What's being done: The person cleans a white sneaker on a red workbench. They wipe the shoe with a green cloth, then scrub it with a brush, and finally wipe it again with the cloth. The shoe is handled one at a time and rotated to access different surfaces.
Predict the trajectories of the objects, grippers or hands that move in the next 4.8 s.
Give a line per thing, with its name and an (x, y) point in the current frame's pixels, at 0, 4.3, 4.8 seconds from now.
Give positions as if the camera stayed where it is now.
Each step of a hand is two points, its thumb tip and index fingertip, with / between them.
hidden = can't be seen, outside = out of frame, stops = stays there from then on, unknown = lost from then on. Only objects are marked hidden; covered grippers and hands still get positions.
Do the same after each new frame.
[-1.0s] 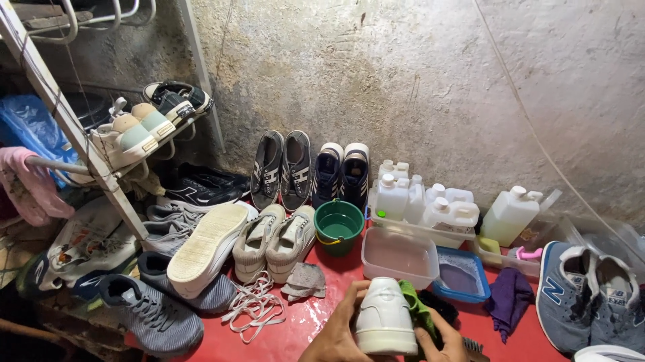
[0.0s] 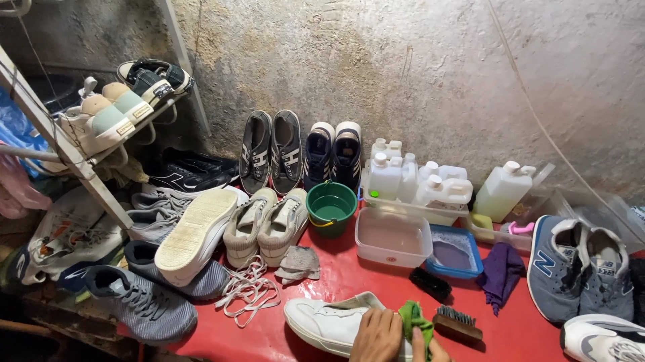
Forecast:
white leather sneaker: (343, 326) (344, 345) (342, 320)
green cloth: (414, 322) (535, 343) hidden
left hand: (396, 323)/(397, 322) (354, 350)/(351, 352) (323, 337)/(327, 337)

